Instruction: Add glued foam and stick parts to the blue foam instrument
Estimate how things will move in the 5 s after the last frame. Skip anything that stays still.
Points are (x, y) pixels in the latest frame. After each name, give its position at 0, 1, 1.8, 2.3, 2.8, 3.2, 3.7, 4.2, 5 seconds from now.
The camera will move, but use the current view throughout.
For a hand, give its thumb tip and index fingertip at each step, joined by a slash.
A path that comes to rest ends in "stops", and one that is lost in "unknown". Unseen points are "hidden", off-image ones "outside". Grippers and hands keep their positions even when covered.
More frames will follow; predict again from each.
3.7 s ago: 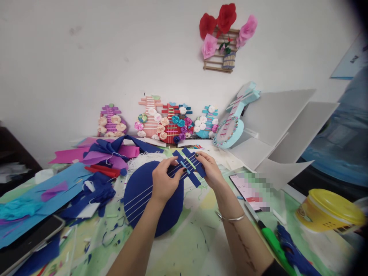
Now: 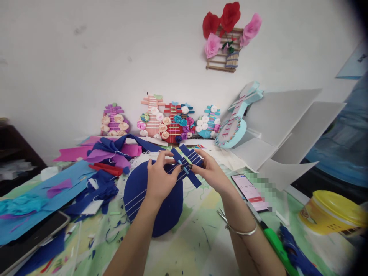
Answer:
dark blue foam lute: (158, 192) (159, 191) (159, 191) (159, 191) (164, 189) (176, 184) (175, 175) (172, 179) (169, 179)
right hand: (189, 165)/(188, 152) (191, 167)/(189, 153) (191, 167)/(188, 154) (190, 166)/(187, 153) (194, 163)/(194, 150) (212, 149)/(207, 145) (194, 160)/(193, 159) (191, 161)/(189, 158) (192, 160)/(190, 157)

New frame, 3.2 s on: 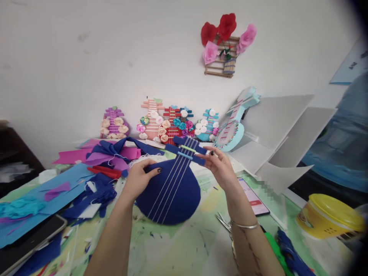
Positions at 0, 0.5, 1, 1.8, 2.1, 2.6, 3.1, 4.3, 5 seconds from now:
dark blue foam lute: (171, 187) (172, 178) (168, 182) (166, 181) (190, 168) (186, 189) (185, 192) (181, 200) (181, 200)
stack of green and blue sheets: hidden hidden hidden hidden hidden (147, 186) (142, 185) (138, 190) (156, 177)
left hand: (161, 168)/(159, 167) (162, 165)/(160, 165) (160, 162)/(159, 156) (156, 159)/(159, 159) (154, 161)/(155, 160) (151, 195)/(141, 186) (145, 195)/(133, 184) (137, 191)/(134, 184) (147, 183)/(147, 180)
right hand: (209, 153)/(205, 149) (192, 164)/(191, 162) (189, 164)/(187, 161) (190, 164)/(188, 161) (212, 158)/(211, 155) (203, 170)/(202, 167) (203, 172)/(201, 169) (182, 171)/(180, 167) (167, 180)/(167, 177)

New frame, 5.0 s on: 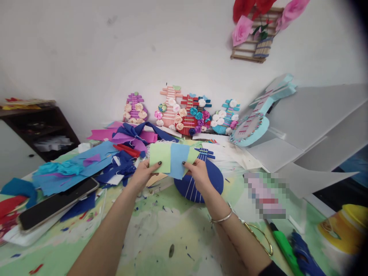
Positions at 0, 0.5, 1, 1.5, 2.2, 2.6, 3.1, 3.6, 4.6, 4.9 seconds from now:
stack of green and blue sheets: (172, 159) (173, 163) (183, 157) (194, 151) (187, 161) (165, 176) (157, 181) stops
pale yellow sheet: (156, 179) (156, 179) (156, 179) (161, 170) (148, 154) (146, 152) (151, 154) (187, 179) (195, 202) (196, 197)
left hand: (164, 163)/(164, 161) (169, 164)/(167, 163) (119, 160)/(116, 160) (161, 177)/(151, 168) (143, 157)/(142, 156) (145, 156)/(142, 155) (152, 158)/(154, 156) (180, 173)/(184, 172) (190, 194)/(190, 184) (189, 197)/(192, 185)
right hand: (182, 163)/(182, 161) (178, 166)/(178, 162) (187, 161)/(187, 157) (195, 156)/(197, 152) (191, 161)/(193, 156) (170, 174)/(173, 165) (189, 195)/(191, 203) (197, 193)/(197, 190) (211, 192)/(209, 187) (202, 196)/(202, 196)

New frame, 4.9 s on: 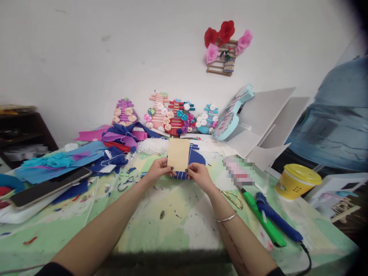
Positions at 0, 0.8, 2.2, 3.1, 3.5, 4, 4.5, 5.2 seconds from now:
pale yellow sheet: (178, 155) (166, 162) (172, 166) (174, 168) (174, 167) (174, 168) (173, 166) (181, 173)
gold-handled scissors: (231, 198) (221, 196) (192, 194) (193, 197) (193, 196) (193, 198) (194, 197) (198, 201)
left hand: (176, 168)/(178, 162) (172, 159)/(171, 156) (178, 163)/(176, 160) (179, 165)/(178, 160) (179, 165)/(178, 161) (179, 165)/(178, 160) (179, 163)/(178, 158) (186, 170)/(186, 167)
right hand: (187, 170)/(187, 171) (211, 177)/(211, 178) (185, 194)/(186, 196) (186, 193)/(185, 200) (184, 193)/(184, 200) (184, 196)/(185, 200) (186, 199)/(188, 205) (188, 192)/(187, 198)

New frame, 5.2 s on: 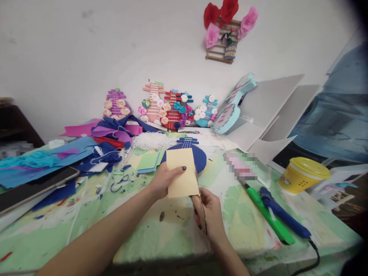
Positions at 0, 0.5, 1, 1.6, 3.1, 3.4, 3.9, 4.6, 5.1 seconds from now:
pale yellow sheet: (182, 172) (182, 173) (182, 173) (185, 177) (188, 183) (188, 185) (189, 187) (190, 189) (176, 163)
gold-handled scissors: (201, 199) (201, 201) (201, 200) (202, 200) (204, 200) (205, 199) (206, 199) (207, 199) (209, 195)
left hand: (187, 168)/(187, 164) (187, 168)/(186, 164) (187, 168)/(187, 164) (190, 173)/(191, 168) (195, 179)/(196, 174) (195, 181)/(197, 175) (197, 183)/(198, 177) (197, 186)/(199, 181) (180, 161)/(179, 160)
right hand: (190, 192)/(189, 198) (190, 191)/(189, 201) (191, 193)/(191, 201) (190, 195)/(188, 193) (197, 192)/(192, 193) (197, 192)/(192, 190) (199, 190)/(194, 189) (199, 189)/(195, 190) (201, 187)/(200, 197)

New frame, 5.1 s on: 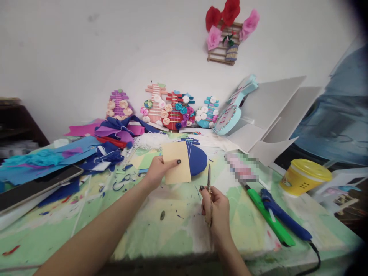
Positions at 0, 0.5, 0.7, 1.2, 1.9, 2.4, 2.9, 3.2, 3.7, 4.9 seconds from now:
pale yellow sheet: (177, 163) (180, 170) (184, 175) (186, 179) (187, 180) (187, 180) (186, 178) (190, 186) (191, 188) (174, 161)
gold-handled scissors: (209, 195) (202, 195) (202, 194) (203, 193) (203, 194) (205, 194) (203, 197) (207, 197) (207, 197) (197, 196)
left hand: (181, 161)/(180, 160) (186, 167)/(184, 167) (191, 173)/(189, 172) (193, 176)/(192, 174) (195, 177)/(193, 176) (194, 176)/(192, 174) (193, 174)/(192, 173) (198, 182)/(197, 181) (199, 184)/(199, 182) (179, 158)/(177, 157)
right hand: (201, 187)/(200, 197) (193, 192)/(193, 196) (194, 192)/(194, 199) (195, 190)/(196, 201) (193, 192)/(195, 201) (198, 189)/(198, 200) (195, 194)/(195, 200) (198, 192)/(197, 196) (198, 193)/(195, 192) (189, 196)/(189, 205)

